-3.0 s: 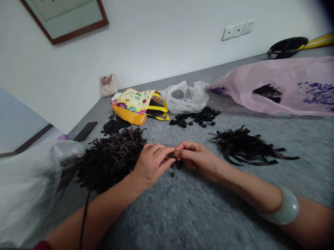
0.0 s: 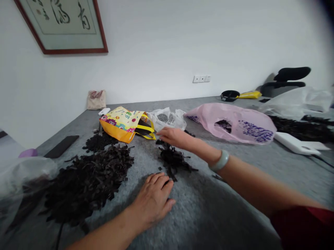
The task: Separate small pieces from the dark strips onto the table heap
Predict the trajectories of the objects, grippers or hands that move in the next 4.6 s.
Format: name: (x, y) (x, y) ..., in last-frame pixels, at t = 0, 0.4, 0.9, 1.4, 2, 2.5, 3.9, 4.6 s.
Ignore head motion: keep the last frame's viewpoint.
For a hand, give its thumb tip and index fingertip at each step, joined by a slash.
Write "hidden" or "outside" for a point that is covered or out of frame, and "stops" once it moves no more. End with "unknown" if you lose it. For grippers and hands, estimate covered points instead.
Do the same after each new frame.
bunch of dark strips: (174, 158) (174, 158) (174, 158) (174, 158) (174, 158) (170, 158) (153, 152) (154, 153)
heap of small black pieces: (188, 134) (185, 134) (180, 135) (181, 134) (183, 138) stops
left hand: (173, 202)/(174, 184) (171, 202)/(174, 186) (175, 205)/(175, 185) (174, 204)/(175, 186) (169, 195)/(174, 184) (173, 200)/(173, 184) (154, 175)/(159, 174) (153, 174)/(154, 165)
right hand: (160, 137)/(155, 136) (166, 138)/(163, 139) (168, 147)/(161, 143) (163, 141)/(161, 140) (227, 168)/(216, 157) (179, 170)/(175, 153) (163, 155)/(157, 151) (165, 161)/(165, 161)

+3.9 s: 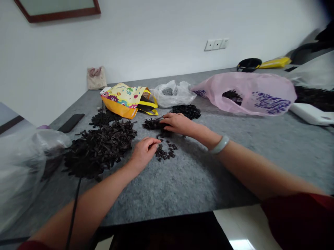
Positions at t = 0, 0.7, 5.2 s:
left hand: (155, 144)/(160, 143) (155, 144)/(156, 137) (162, 150)/(167, 147)
right hand: (165, 127)/(160, 125) (166, 131)/(166, 132) (325, 95)/(308, 95)

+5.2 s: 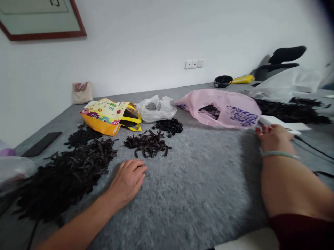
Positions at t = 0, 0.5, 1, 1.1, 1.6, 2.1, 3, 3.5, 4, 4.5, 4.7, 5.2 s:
bunch of dark strips: (147, 143) (147, 143) (136, 144) (137, 145) (138, 150) (136, 146) (127, 148) stops
left hand: (141, 173)/(148, 168) (137, 165)/(141, 164) (136, 163)/(140, 161) (138, 161)/(142, 160) (133, 149)/(138, 149) (131, 158)/(137, 158) (133, 154)/(134, 153) (128, 164)/(130, 163) (131, 159)/(133, 157) (137, 163)/(138, 156) (137, 163)/(138, 156) (135, 158)/(135, 156)

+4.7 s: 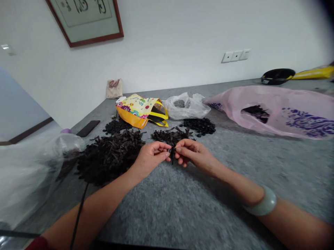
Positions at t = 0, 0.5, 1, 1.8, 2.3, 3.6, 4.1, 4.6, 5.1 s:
left hand: (169, 155)/(171, 149) (167, 150)/(167, 148) (169, 148)/(166, 150) (171, 152)/(168, 152) (174, 154)/(171, 152) (171, 150)/(170, 144) (173, 147)/(169, 146) (170, 149)/(167, 149) (171, 151)/(167, 149)
right hand: (175, 148)/(176, 151) (173, 153)/(170, 151) (172, 153)/(173, 153) (171, 153)/(174, 155) (171, 155)/(174, 157) (173, 148)/(171, 149) (171, 148)/(171, 153) (274, 133)/(278, 138) (302, 143)/(313, 142)

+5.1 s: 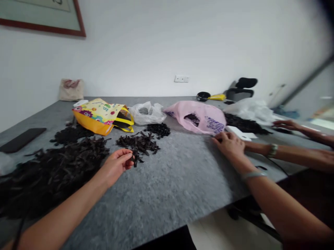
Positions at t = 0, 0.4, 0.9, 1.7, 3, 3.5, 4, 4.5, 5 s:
dark strip with small piece: (135, 158) (135, 159) (136, 159) (136, 159) (122, 150) (136, 163) (133, 159) (134, 154) (140, 145)
left hand: (135, 154)/(132, 153) (134, 155)/(132, 153) (135, 157)/(132, 155) (137, 155)/(133, 156) (121, 145)/(118, 144) (134, 163)/(133, 162) (132, 158)/(132, 158) (130, 154)/(133, 155) (140, 143)/(138, 144)
right hand: (214, 138)/(219, 137) (209, 137)/(216, 135) (208, 139)/(212, 135) (211, 132)/(215, 137) (129, 158)/(124, 158) (145, 134)/(130, 145) (137, 144)/(131, 143) (133, 155)/(132, 153) (142, 146)/(139, 144)

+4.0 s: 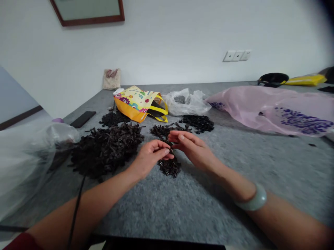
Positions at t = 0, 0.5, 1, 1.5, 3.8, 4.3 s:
dark strip with small piece: (171, 151) (173, 146) (182, 137) (182, 134) (174, 137) (161, 140)
left hand: (171, 150)/(169, 149) (169, 146)/(173, 147) (183, 135)/(178, 135) (182, 133)/(179, 134) (170, 135)/(173, 131) (161, 137)/(160, 136)
right hand: (178, 136)/(169, 134) (173, 147)/(170, 145) (184, 139)/(180, 136) (184, 135)/(178, 133) (277, 149)/(284, 143) (229, 158)/(224, 150)

